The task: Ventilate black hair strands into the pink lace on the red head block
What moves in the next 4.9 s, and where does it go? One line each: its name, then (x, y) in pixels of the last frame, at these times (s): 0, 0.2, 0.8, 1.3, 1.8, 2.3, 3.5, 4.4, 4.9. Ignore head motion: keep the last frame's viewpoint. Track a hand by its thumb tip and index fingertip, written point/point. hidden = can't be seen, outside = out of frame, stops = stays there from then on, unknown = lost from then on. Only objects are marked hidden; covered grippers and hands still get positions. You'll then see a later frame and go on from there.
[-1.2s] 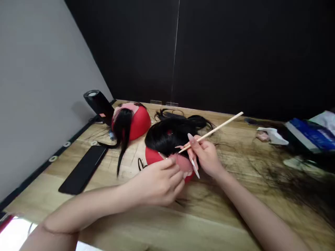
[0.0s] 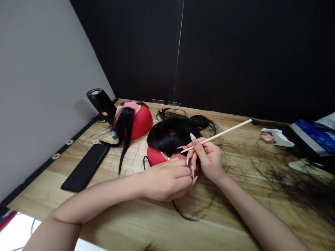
wooden-handled ventilating needle: (216, 136) (216, 136) (218, 138) (217, 139) (217, 141) (215, 136) (230, 131) (239, 64) (247, 17)
thin bundle of black hair strands: (180, 212) (180, 212) (180, 211) (180, 211) (179, 211) (179, 211) (179, 211) (142, 168) (135, 175)
left hand: (189, 183)/(183, 189) (189, 183)/(183, 188) (191, 182)/(184, 187) (191, 184)/(182, 187) (193, 186)/(178, 187) (190, 185)/(178, 187) (190, 185)/(180, 187) outside/(171, 241) (188, 231)/(183, 230)
right hand: (193, 140)/(189, 148) (192, 140)/(188, 148) (194, 140)/(189, 148) (194, 143)/(190, 152) (193, 145)/(188, 153) (193, 142)/(190, 152) (195, 140)/(196, 151) (213, 79)/(213, 102) (224, 32)/(226, 57)

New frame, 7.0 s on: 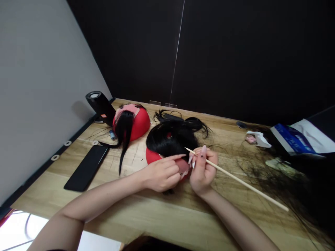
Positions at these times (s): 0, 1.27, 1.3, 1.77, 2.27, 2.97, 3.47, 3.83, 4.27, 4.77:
wooden-handled ventilating needle: (237, 179) (230, 176) (230, 175) (224, 173) (221, 177) (216, 183) (216, 182) (217, 180) (218, 177) (218, 163)
thin bundle of black hair strands: (169, 191) (170, 183) stops
left hand: (180, 177)/(174, 182) (174, 171)/(170, 175) (174, 170)/(170, 174) (172, 168)/(168, 174) stops
right hand: (202, 153)/(197, 157) (195, 155)/(193, 156) (194, 155)/(192, 157) (188, 159)/(187, 161) unknown

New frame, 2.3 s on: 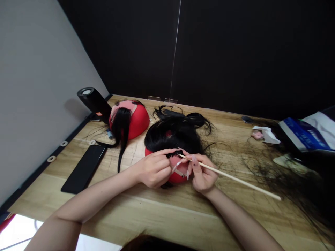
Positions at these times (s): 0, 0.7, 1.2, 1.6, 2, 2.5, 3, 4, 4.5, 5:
wooden-handled ventilating needle: (228, 182) (222, 190) (222, 188) (223, 186) (224, 182) (224, 166) (221, 155) (217, 147) stops
thin bundle of black hair strands: (165, 187) (166, 186) (166, 186) (166, 186) (166, 186) (167, 187) (167, 188) (130, 177) stops
left hand: (172, 171)/(167, 178) (171, 170)/(165, 176) (171, 171)/(165, 177) (171, 171)/(166, 177) (171, 171)/(165, 177) (172, 171)/(166, 176) (175, 162)/(173, 164) (176, 184)/(175, 179) (184, 196)/(178, 196) (187, 194)/(181, 194)

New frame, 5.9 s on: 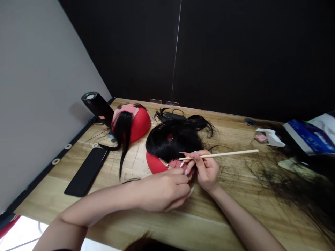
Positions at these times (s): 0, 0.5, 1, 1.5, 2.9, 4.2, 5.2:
wooden-handled ventilating needle: (219, 155) (217, 154) (216, 153) (217, 154) (214, 149) (211, 144) (222, 142)
thin bundle of black hair strands: (132, 179) (131, 180) (133, 181) (132, 183) (131, 184) (128, 183) (125, 186)
left hand: (188, 198)/(185, 198) (191, 198)/(185, 199) (194, 207)/(184, 209) (196, 217)/(183, 219) (193, 220)/(179, 223) (191, 213)/(178, 217) (192, 215)/(179, 219)
right hand: (196, 155)/(191, 158) (197, 154)/(191, 157) (196, 154)/(190, 159) (196, 156)/(190, 162) (194, 153)/(191, 159) (191, 148)/(192, 157) (186, 153)/(186, 158)

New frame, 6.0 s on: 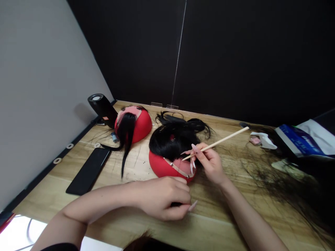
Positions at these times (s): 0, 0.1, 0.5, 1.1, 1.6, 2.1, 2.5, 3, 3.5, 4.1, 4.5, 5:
wooden-handled ventilating needle: (216, 144) (216, 145) (221, 150) (220, 150) (221, 154) (218, 149) (219, 152) (218, 148) (217, 150) stops
right hand: (195, 149)/(191, 155) (196, 150)/(192, 156) (198, 153)/(193, 161) (201, 151)/(193, 159) (199, 156)/(192, 162) (197, 153)/(192, 159) (199, 155)/(194, 162) (198, 152)/(191, 159) (198, 154)/(194, 158) stops

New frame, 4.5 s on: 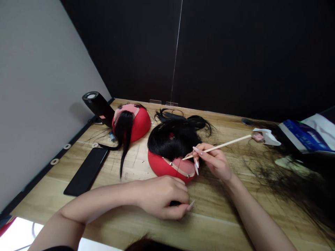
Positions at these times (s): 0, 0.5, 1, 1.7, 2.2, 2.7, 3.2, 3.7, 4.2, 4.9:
thin bundle of black hair strands: (174, 203) (175, 207) (177, 167) (173, 170) (172, 205) (173, 206) (173, 209) (170, 215) (170, 223) (170, 219)
left hand: (190, 210)/(178, 216) (190, 212)/(177, 216) (189, 202)/(178, 203) (184, 206)/(174, 209) (188, 212)/(174, 215) (188, 213)/(173, 216) (188, 215)/(174, 219) (188, 219)/(172, 223) (184, 231)/(168, 226) (186, 230)/(170, 225)

